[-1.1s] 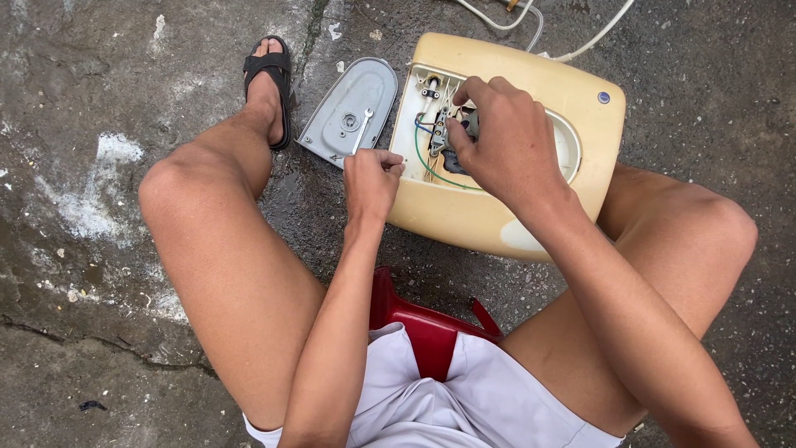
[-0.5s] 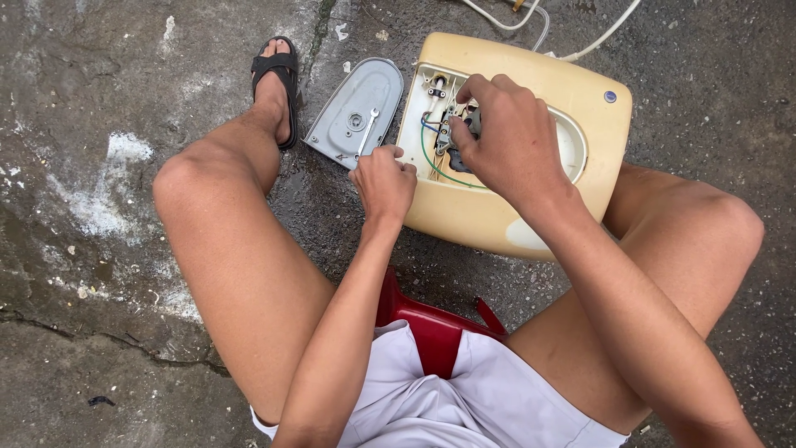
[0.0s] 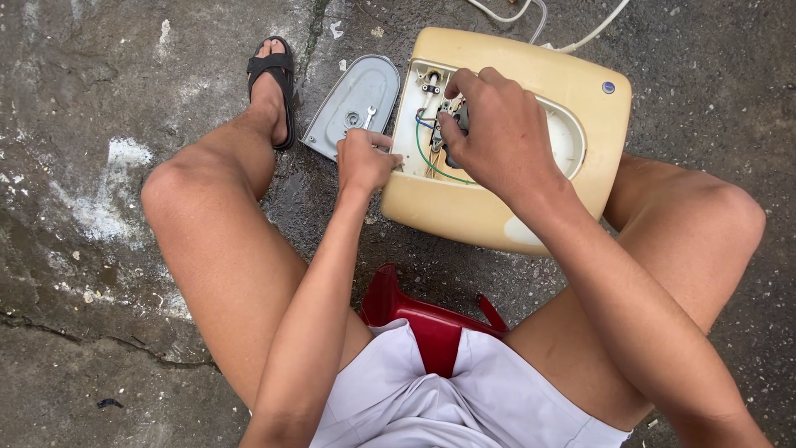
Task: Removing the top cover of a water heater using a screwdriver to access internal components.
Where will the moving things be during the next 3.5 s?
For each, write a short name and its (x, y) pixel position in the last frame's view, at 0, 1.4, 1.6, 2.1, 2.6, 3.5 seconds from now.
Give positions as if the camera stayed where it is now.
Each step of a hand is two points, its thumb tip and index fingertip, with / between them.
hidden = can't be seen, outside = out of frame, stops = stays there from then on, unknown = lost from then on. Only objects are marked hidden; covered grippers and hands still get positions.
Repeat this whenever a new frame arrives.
left hand: (402, 159)/(391, 144) (396, 160)/(390, 133) (398, 164)/(388, 128) (399, 164)/(393, 132) (405, 161)/(393, 149) (429, 155)/(431, 147)

